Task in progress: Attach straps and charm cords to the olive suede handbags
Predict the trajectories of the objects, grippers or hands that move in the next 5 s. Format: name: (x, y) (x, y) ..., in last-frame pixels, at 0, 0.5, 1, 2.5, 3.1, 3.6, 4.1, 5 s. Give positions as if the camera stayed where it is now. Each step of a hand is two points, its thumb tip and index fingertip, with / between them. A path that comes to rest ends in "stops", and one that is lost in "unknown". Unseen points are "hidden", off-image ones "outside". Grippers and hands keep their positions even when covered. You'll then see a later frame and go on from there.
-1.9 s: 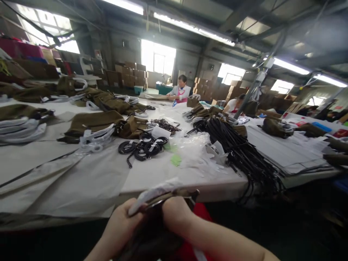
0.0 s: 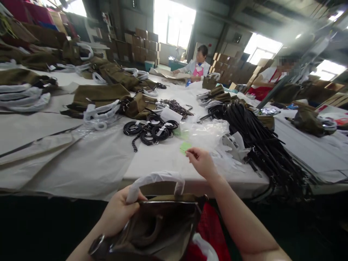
olive suede handbag with wrapped handles: (155, 226) (157, 223) (156, 231) (162, 243) (163, 247) (170, 252) (165, 240) (179, 225)
left hand: (136, 207)/(142, 204) (135, 205)/(142, 201) (138, 208)/(143, 202) (158, 217)/(160, 209) (153, 222)/(157, 211) (148, 243)/(159, 226) (143, 237)/(151, 241) (160, 214)/(161, 210)
right hand: (188, 156)/(186, 155) (190, 147)/(187, 148) (190, 149)/(189, 146) (163, 214)/(161, 222) outside (139, 246)/(144, 252) (153, 243)/(156, 253) (206, 169)/(204, 172)

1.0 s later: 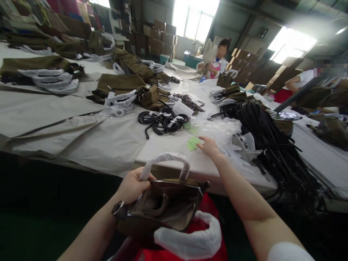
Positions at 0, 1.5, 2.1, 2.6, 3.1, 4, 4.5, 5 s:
olive suede handbag with wrapped handles: (162, 207) (167, 219) (168, 220) (174, 225) (171, 214) (183, 206) stops
left hand: (148, 186)/(153, 182) (165, 195)/(167, 189) (161, 198)/(165, 191) (157, 213)/(166, 201) (154, 206)/(159, 212) (167, 193)/(168, 191) unknown
right hand: (198, 143)/(198, 140) (168, 196)/(166, 203) (143, 232)/(146, 243) (148, 216)/(152, 220) (161, 213)/(163, 222) (213, 163)/(210, 165) (243, 158)/(246, 158) (277, 160)/(276, 164)

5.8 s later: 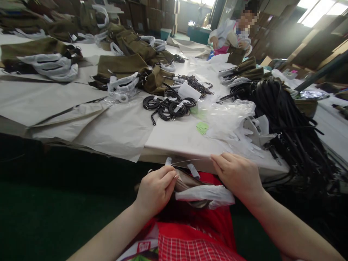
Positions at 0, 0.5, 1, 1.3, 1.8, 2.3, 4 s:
olive suede handbag with wrapped handles: (188, 190) (185, 190) (177, 198) (172, 198) (170, 200) (171, 198) hidden
coiled black strap: (179, 109) (179, 109) (179, 109) (179, 109) (179, 109) (179, 109) (183, 123)
thin clear plastic loop fastener: (193, 159) (190, 160) (178, 170) (177, 177) hidden hidden hidden
left hand: (175, 176)/(177, 175) (175, 172)/(176, 174) (171, 175)/(176, 176) (168, 169)/(177, 176) (168, 169)/(176, 176) (167, 168)/(175, 175) (175, 128)/(181, 126)
right hand: (215, 160)/(214, 161) (212, 164)/(207, 157) (185, 174)/(186, 181) (184, 180)/(186, 189) (179, 181)/(183, 190) (180, 178)/(185, 188) unknown

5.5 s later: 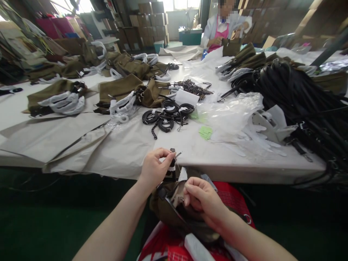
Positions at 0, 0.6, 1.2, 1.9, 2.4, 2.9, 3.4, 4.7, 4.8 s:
olive suede handbag with wrapped handles: (177, 212) (173, 212) (172, 217) (180, 224) (180, 225) (181, 227) (180, 228) (193, 235) (191, 233)
coiled black strap: (171, 168) (169, 170) (169, 173) (165, 181) (163, 181) (164, 183) (163, 184) (172, 185) (172, 184)
left hand: (174, 154)/(173, 160) (173, 155)/(170, 164) (178, 164)/(172, 170) (174, 185)/(173, 171) (171, 185)/(170, 168) (172, 186)/(171, 168) (172, 186)/(173, 169) (184, 203)/(187, 208) (184, 198)/(184, 207)
right hand: (186, 185)/(187, 193) (181, 186)/(181, 195) (179, 190)/(182, 199) (183, 195)/(187, 204) (181, 197)/(186, 206) (180, 200)/(185, 209) (176, 199)/(182, 207) (185, 200)/(186, 204) (186, 203)/(187, 198)

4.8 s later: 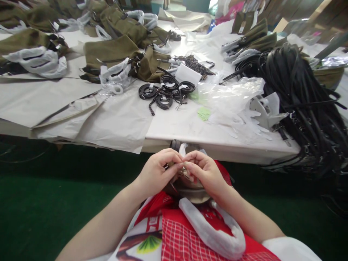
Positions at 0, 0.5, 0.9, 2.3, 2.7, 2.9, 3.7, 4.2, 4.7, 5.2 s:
olive suede handbag with wrapped handles: (188, 188) (187, 187) (186, 186) (185, 186) (190, 183) (178, 179) (181, 182) (174, 179) (173, 171) (166, 158)
coiled black strap: (175, 147) (171, 147) (170, 147) (178, 132) (192, 162) (186, 176) (186, 182) (176, 182) hidden hidden
left hand: (182, 164)/(181, 171) (183, 167)/(184, 175) (181, 166)/(183, 175) (172, 202)/(186, 190) (171, 196)/(179, 182) (166, 184)/(170, 188) (172, 195)/(172, 201) (146, 194)/(149, 198) (140, 178)/(139, 182) (146, 135)/(145, 138)
right hand: (185, 166)/(185, 164) (188, 171)/(187, 170) (186, 171)/(183, 170) (184, 143)/(178, 140) (192, 161)/(191, 162) (186, 182)/(185, 180) (195, 189)/(191, 183) (192, 166)/(193, 168) (196, 151)/(197, 154) (198, 140)/(194, 141)

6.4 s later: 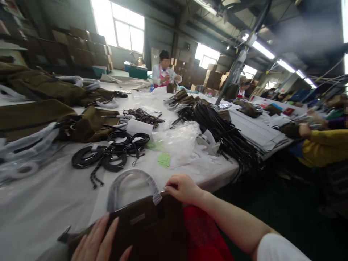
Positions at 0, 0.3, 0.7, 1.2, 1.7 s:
olive suede handbag with wrapped handles: (144, 232) (144, 229) (141, 233) (139, 243) (139, 233)
right hand: (166, 189)/(166, 192) (177, 189)/(178, 193) (178, 182)/(180, 187) (162, 162)/(163, 165) (142, 149)/(138, 141)

